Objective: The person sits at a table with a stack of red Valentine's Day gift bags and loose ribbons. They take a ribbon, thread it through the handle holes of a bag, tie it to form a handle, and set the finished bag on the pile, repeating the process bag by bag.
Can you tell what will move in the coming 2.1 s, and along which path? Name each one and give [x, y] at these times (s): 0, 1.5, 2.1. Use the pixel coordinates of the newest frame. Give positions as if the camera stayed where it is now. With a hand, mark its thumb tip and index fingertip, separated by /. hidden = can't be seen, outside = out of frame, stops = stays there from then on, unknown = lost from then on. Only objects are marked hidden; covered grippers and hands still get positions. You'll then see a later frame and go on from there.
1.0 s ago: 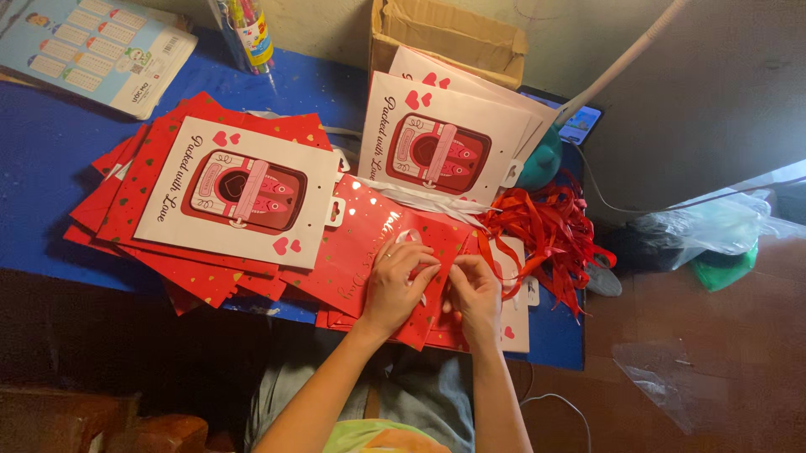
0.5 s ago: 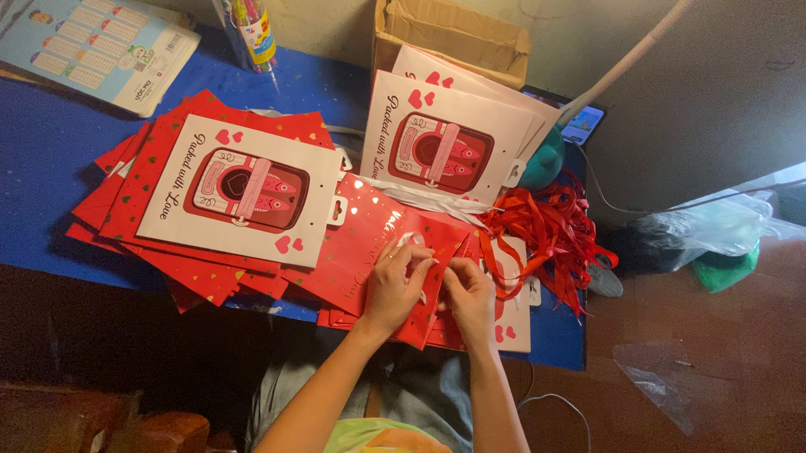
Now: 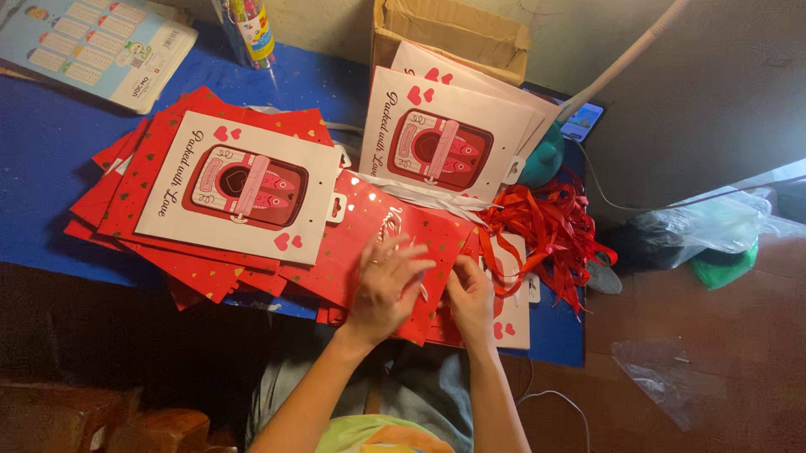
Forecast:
left hand: [421, 277]/[425, 260] [434, 295]/[408, 287] [427, 291]/[406, 289]
right hand: [447, 268]/[442, 260] [432, 297]/[434, 292] [431, 294]/[432, 291]

